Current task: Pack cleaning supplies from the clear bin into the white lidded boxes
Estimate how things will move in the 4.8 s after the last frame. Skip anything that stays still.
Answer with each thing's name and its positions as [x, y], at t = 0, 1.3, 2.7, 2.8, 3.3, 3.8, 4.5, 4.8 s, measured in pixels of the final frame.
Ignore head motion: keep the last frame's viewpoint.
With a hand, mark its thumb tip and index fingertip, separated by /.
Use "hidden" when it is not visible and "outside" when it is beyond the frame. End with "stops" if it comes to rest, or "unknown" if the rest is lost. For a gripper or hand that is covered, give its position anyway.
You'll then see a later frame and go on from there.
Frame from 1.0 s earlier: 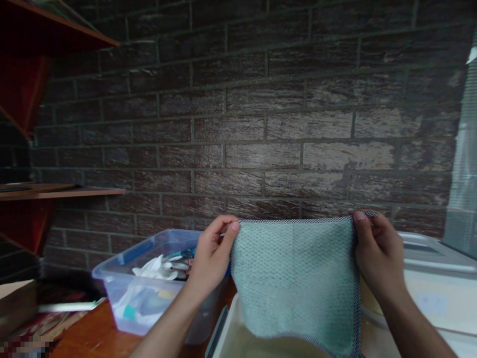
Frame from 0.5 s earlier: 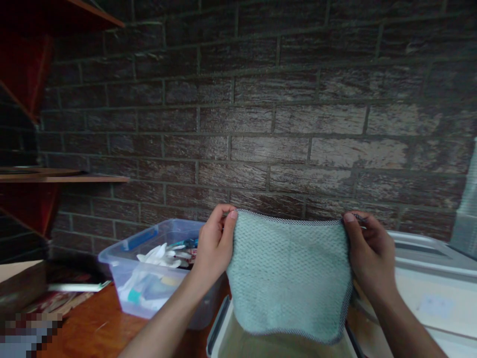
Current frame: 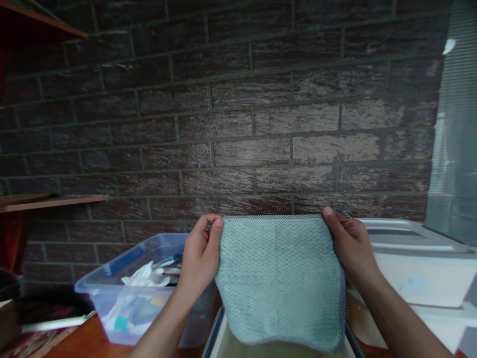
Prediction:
green cleaning cloth: [281, 278] [282, 269] [283, 267] [283, 269] [292, 276] [300, 297] [242, 292] [246, 286]
left hand: [223, 222]/[224, 226] [245, 237]/[251, 234] [226, 226]/[226, 244] [226, 225]/[226, 244] [238, 250]/[242, 244] [286, 275]/[282, 285] [235, 231]/[240, 238] [229, 233]/[231, 233]
right hand: [324, 213]/[319, 229] [321, 211]/[323, 224] [329, 214]/[333, 229] [329, 215]/[333, 229] [318, 213]/[317, 229] [295, 242]/[294, 259] [285, 273]/[281, 274] [287, 323]/[259, 280]

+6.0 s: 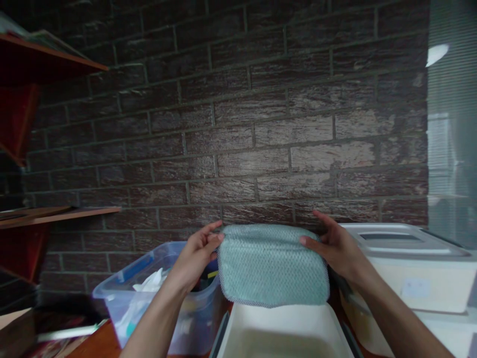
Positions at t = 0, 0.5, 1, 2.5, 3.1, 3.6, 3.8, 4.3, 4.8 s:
green cleaning cloth: [273, 265] [272, 257] [273, 257] [286, 271] [272, 315] [261, 293] [279, 299] [286, 300] [285, 301]
left hand: [229, 235]/[227, 223] [227, 248]/[226, 225] [224, 242]/[223, 230] [240, 259]/[239, 262] [278, 268]/[277, 278] [255, 250]/[260, 249] [259, 255]/[256, 232] [257, 259]/[253, 257] [252, 255]/[250, 255]
right hand: [301, 239]/[310, 212] [314, 234]/[312, 218] [321, 238]/[316, 226] [318, 227]/[320, 237] [285, 264]/[281, 243] [283, 258]/[284, 259] [287, 258]/[284, 259] [292, 257]/[287, 250] [292, 251]/[289, 249]

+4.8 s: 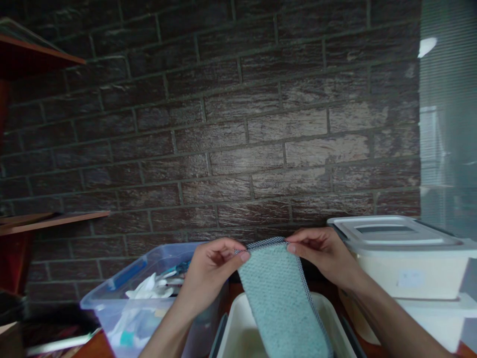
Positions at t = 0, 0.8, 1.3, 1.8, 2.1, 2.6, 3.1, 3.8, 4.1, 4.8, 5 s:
green cleaning cloth: [283, 302] [277, 304] [274, 335] [277, 335] [286, 310] [305, 267] [316, 253] [313, 252] [312, 248] [301, 251] [303, 250]
left hand: [248, 256]/[246, 255] [251, 252]/[251, 246] [275, 271]/[275, 258] [279, 273]/[279, 275] [286, 287]/[285, 280] [263, 279]/[267, 277] [265, 262]/[268, 251] [257, 254]/[263, 244] [251, 244]/[258, 240] [245, 246]/[245, 246] [247, 247]/[249, 246]
right hand: [289, 250]/[286, 248] [290, 249]/[289, 253] [281, 275]/[278, 277] [281, 282]/[288, 293] [290, 255]/[294, 262] [327, 215]/[332, 218] [342, 209]/[349, 209] [345, 207]/[349, 209] [344, 208]/[351, 210] [336, 212]/[342, 212] [337, 211]/[342, 210]

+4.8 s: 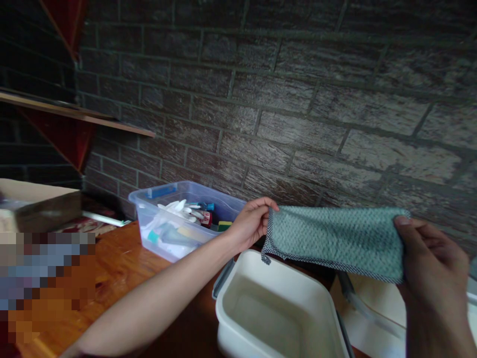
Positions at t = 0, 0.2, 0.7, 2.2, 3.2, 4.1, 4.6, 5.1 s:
green cleaning cloth: [335, 240] [336, 240] [339, 238] [336, 236] [348, 237] [349, 247] [348, 253] [341, 241]
left hand: [275, 211]/[276, 211] [277, 212]/[280, 212] [282, 209]/[277, 207] [284, 212]/[283, 217] [295, 231]/[288, 205] [288, 230]/[292, 227] [294, 236]/[299, 225] [281, 205]/[286, 215]
right hand: [395, 221]/[398, 224] [396, 220]/[398, 222] [400, 221]/[403, 224] [397, 218]/[395, 222] [415, 219]/[413, 223] [425, 227]/[422, 229] [430, 234]/[430, 233] [422, 226]/[418, 228]

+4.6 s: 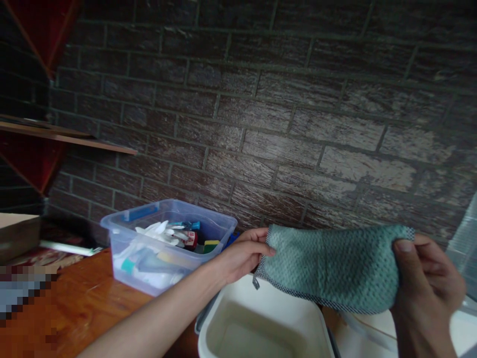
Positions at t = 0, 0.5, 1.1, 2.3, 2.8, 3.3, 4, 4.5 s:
green cleaning cloth: [330, 266] [324, 254] [324, 249] [334, 252] [333, 251] [322, 242] [285, 234] [296, 293]
left hand: [280, 254]/[285, 240] [266, 222]/[271, 231] [273, 231]/[275, 224] [282, 249]/[290, 246] [280, 244]/[286, 245] [269, 226]/[260, 220] [252, 216]/[252, 210] [268, 291]/[269, 259]
right hand: [396, 242]/[397, 241] [390, 235]/[388, 236] [386, 232]/[388, 235] [396, 233]/[396, 235] [398, 233]/[397, 236] [384, 229]/[385, 233] [327, 217]/[327, 226] [336, 270]/[333, 268]

